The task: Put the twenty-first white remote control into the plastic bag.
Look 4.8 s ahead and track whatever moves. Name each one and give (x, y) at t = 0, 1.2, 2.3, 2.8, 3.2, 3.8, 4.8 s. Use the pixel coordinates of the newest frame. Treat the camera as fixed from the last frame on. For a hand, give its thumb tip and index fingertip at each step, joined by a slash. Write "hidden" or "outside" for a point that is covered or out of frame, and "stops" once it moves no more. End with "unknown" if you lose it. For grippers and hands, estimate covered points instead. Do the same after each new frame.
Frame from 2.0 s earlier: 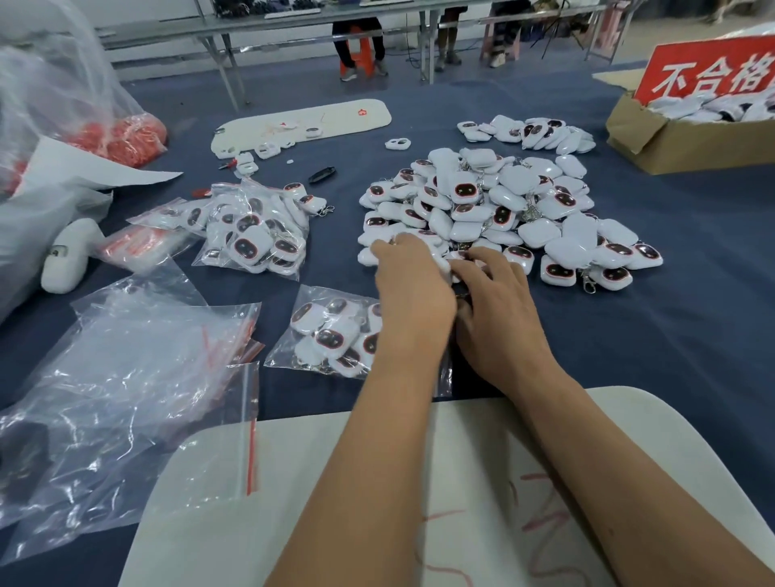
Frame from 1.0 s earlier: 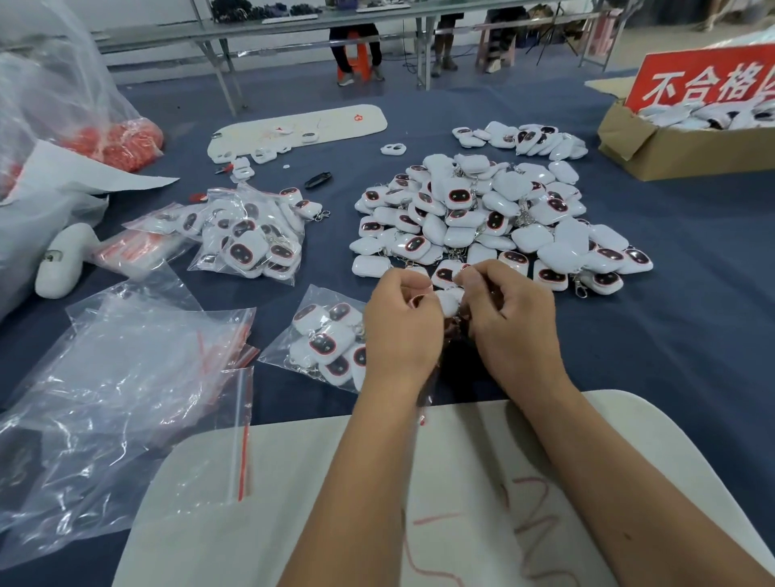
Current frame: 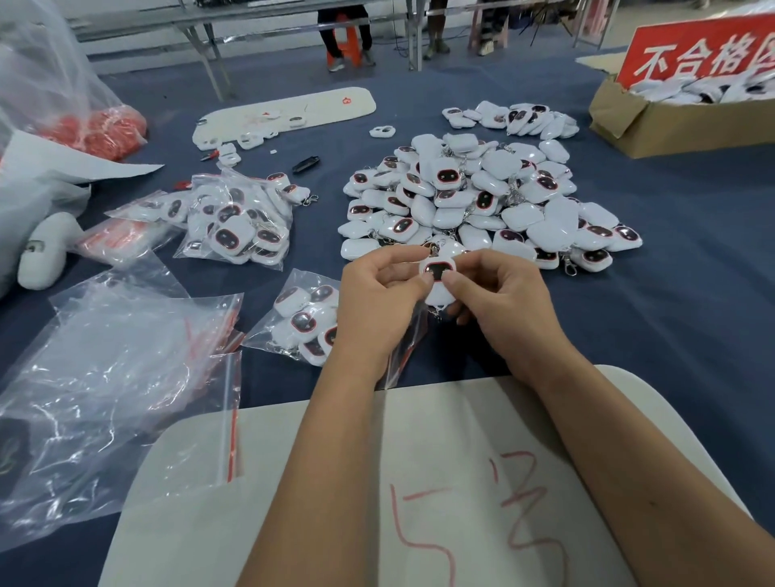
white keychain remote: (437, 281) (442, 284) (456, 256) (430, 288) (419, 306) hidden hidden
white keychain remote: hidden hidden (418, 272) (418, 272) (418, 272) (418, 272) (444, 262)
zip bag of white remotes: (320, 324) (320, 324) (322, 326) (311, 321) (308, 320) (302, 320) (313, 322)
left hand: (428, 278)/(428, 252) (421, 274)/(433, 263) (390, 306)/(396, 320) (392, 284)/(400, 295) (403, 275)/(395, 292) (402, 257)/(394, 276) (424, 247)/(428, 252)
right hand: (443, 272)/(440, 267) (445, 266)/(448, 278) (451, 263)/(452, 238) (444, 273)/(426, 271) (424, 275)/(428, 290) (406, 319)/(394, 339) (445, 267)/(434, 263)

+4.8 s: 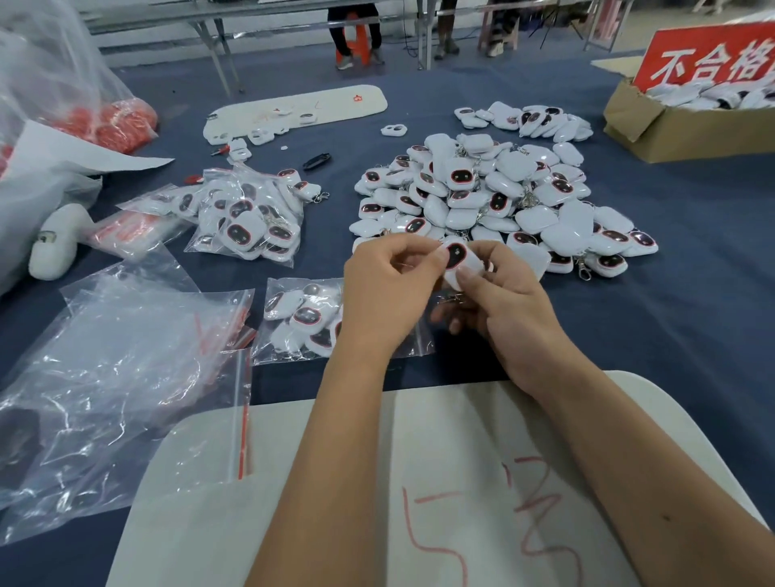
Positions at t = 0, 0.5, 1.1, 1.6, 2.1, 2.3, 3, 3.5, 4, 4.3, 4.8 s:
white keychain remote: (460, 263) (444, 277) (452, 279) (453, 283) (450, 276) (451, 275) (434, 282) hidden hidden hidden hidden
white keychain remote: (475, 262) (475, 262) (475, 262) (475, 262) (475, 262) (475, 262) (475, 262) (475, 262) (475, 262) (466, 268) (451, 277)
zip bag of white remotes: (325, 321) (325, 321) (325, 321) (325, 321) (325, 321) (325, 321) (310, 321) (305, 319) (305, 320) (331, 320) (331, 320)
left hand: (439, 247)/(443, 252) (432, 261)/(432, 258) (442, 264)/(443, 258) (443, 267)/(444, 261) (435, 263)/(437, 256) (435, 259)/(436, 257) (386, 288)/(395, 307) (389, 252)/(393, 267) (392, 249)/(395, 266) (447, 264)/(450, 273) (448, 267)/(450, 256)
right hand: (459, 267)/(447, 264) (449, 272)/(440, 279) (460, 264)/(449, 275) (459, 268)/(449, 278) (447, 287)/(442, 272) (450, 284)/(444, 268) (446, 277)/(442, 266) (416, 308)/(394, 298) (451, 313)/(403, 299) (461, 303)/(443, 283) (450, 298)/(435, 223)

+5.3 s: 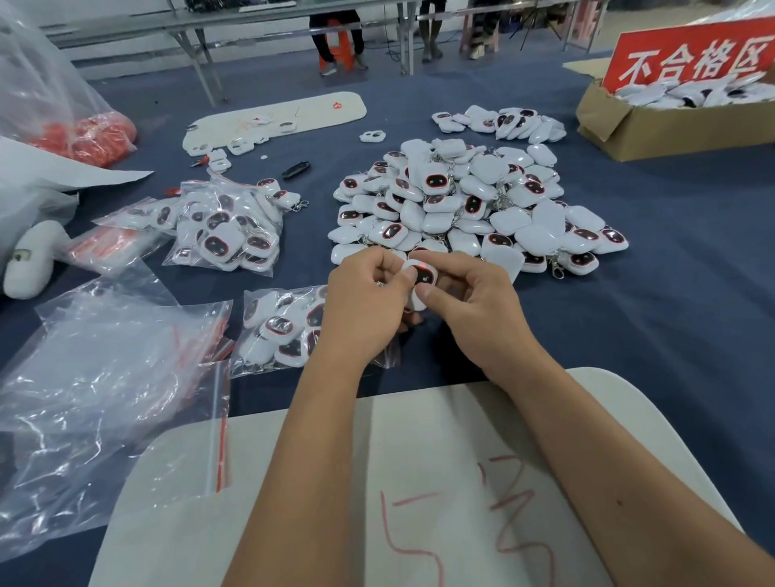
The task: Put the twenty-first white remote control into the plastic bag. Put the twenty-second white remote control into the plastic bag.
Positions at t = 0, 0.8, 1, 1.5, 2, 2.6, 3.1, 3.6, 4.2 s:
white keychain remote: (419, 282) (421, 285) (420, 285) (430, 267) (430, 259) hidden hidden hidden hidden
zip bag of white remotes: (303, 328) (303, 328) (303, 328) (303, 328) (283, 331) (279, 330) (273, 332) (270, 332) (394, 255)
left hand: (407, 271)/(405, 281) (415, 267)/(414, 277) (415, 268)/(412, 275) (394, 256)/(395, 271) (370, 289)/(374, 291) (386, 260)/(386, 270) (366, 239)/(366, 251) (354, 226)/(355, 240) (360, 175)/(361, 188)
right hand: (421, 286)/(411, 255) (431, 273)/(422, 265) (431, 272)/(422, 266) (429, 281)/(427, 260) (430, 274)/(433, 243) (397, 300)/(387, 297) (403, 296)/(397, 297) (384, 299)/(395, 220) (442, 254)/(434, 273)

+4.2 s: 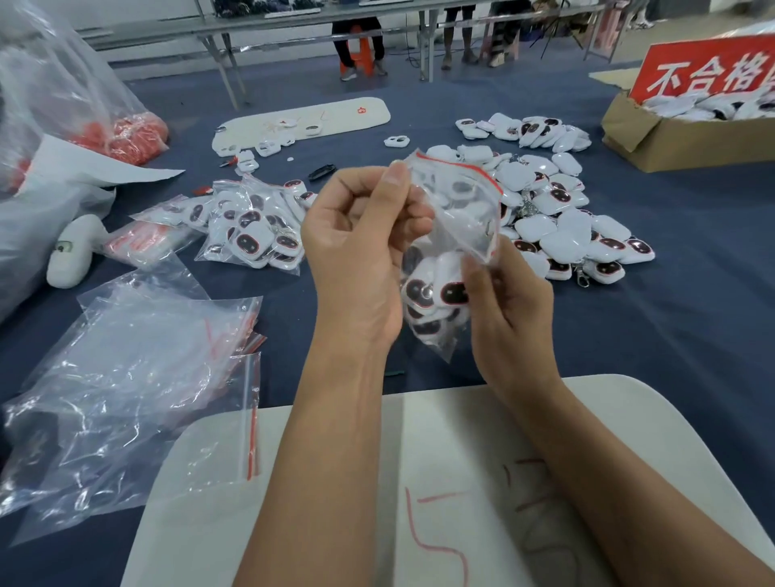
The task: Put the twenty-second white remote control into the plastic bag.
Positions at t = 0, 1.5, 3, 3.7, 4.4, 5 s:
zip bag of white remotes: (444, 257) (455, 363) (459, 373) (456, 369) stops
left hand: (399, 179)/(400, 192) (443, 280)/(444, 274) (451, 277)/(445, 288) (437, 277)/(432, 291) (446, 282)/(439, 295) (437, 282)/(431, 293)
right hand: (472, 258)/(463, 277) (464, 266)/(451, 283) (457, 276)/(452, 282) (458, 271)/(452, 279) (455, 275)/(455, 286) (462, 270)/(456, 281)

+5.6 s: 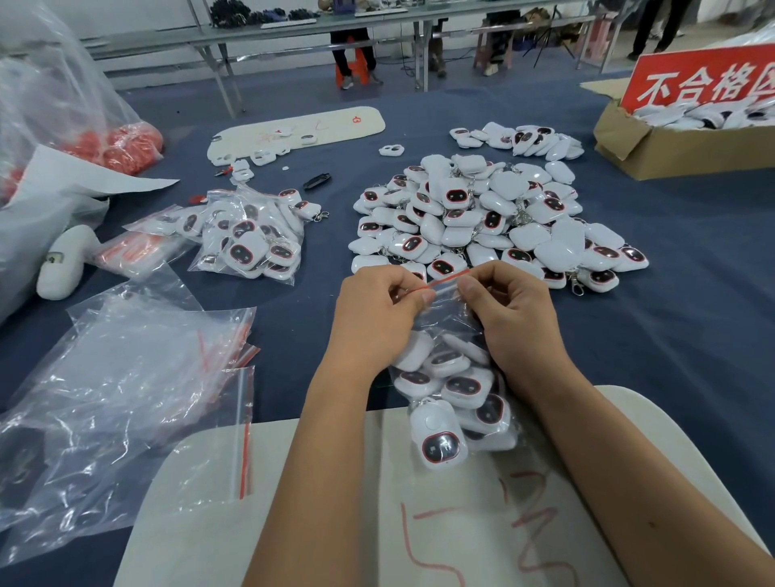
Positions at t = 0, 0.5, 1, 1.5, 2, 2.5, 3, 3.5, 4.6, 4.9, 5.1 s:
zip bag of white remotes: (453, 375) (452, 369) (453, 364) (454, 358) (456, 368) (443, 349) (439, 357) (446, 340) (194, 225) (180, 241) (180, 241)
empty clear zip bag: hidden hidden hidden hidden hidden hidden hidden hidden hidden (240, 330) (308, 311)
left hand: (428, 292)/(429, 298) (417, 293)/(419, 299) (403, 289)/(405, 298) (394, 293)/(398, 298) (414, 284)/(415, 297) (404, 271)/(403, 280) (422, 283)/(420, 285) (433, 274)/(423, 278) (180, 239)/(159, 237) (197, 273)/(191, 261) (236, 237)/(238, 231)
right hand: (462, 278)/(457, 291) (472, 273)/(466, 287) (484, 271)/(476, 283) (482, 267)/(478, 281) (452, 288)/(454, 294) (432, 294)/(427, 306) (446, 279)/(438, 295) (477, 261)/(458, 271) (240, 264)/(259, 280) (259, 297)/(261, 309) (338, 280)/(338, 267)

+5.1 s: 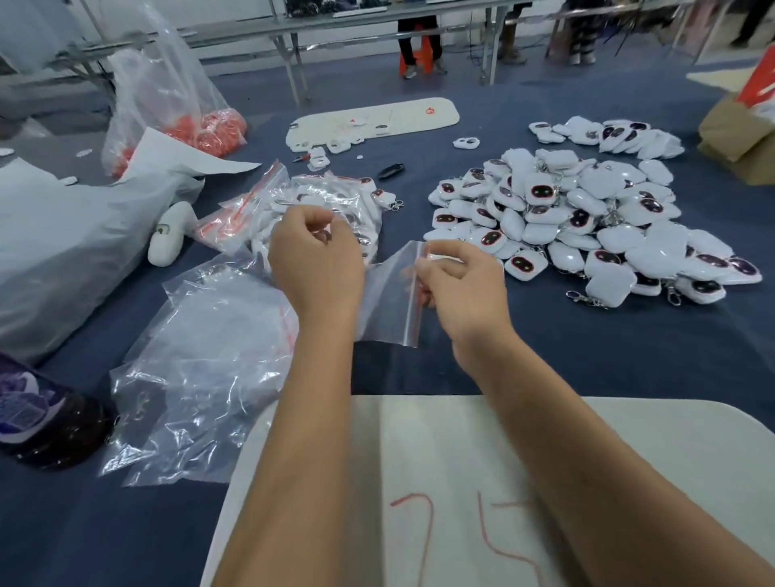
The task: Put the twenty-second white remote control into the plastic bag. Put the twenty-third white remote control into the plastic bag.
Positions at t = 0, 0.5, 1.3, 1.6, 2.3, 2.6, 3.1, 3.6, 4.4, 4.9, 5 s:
empty clear zip bag: (387, 297) (452, 336) (441, 331) (437, 325) (465, 294) (482, 251) (487, 268) (448, 317) (420, 319) stops
white keychain remote: (610, 284) (610, 284) (610, 284) (610, 284) (610, 284) (610, 284) (610, 284) (610, 284) (534, 282) (504, 289) (503, 290)
left hand: (330, 221)/(333, 215) (569, 331)/(513, 318) (503, 307)/(494, 304) (489, 299)/(481, 298) (474, 296)/(470, 290) (509, 291)/(503, 286) (472, 297)/(462, 298) (512, 305)/(518, 299) (522, 283)/(526, 290) (499, 278)/(507, 278) (497, 277)/(505, 279)
right hand: (418, 269)/(420, 256) (515, 297)/(546, 299) (516, 294)/(520, 318) (534, 293)/(528, 317) (541, 289)/(546, 321) (517, 304)/(535, 300) (538, 307)/(553, 292) (516, 295)/(521, 329) (548, 278)/(547, 280) (524, 296)/(516, 277) (523, 297)/(515, 278)

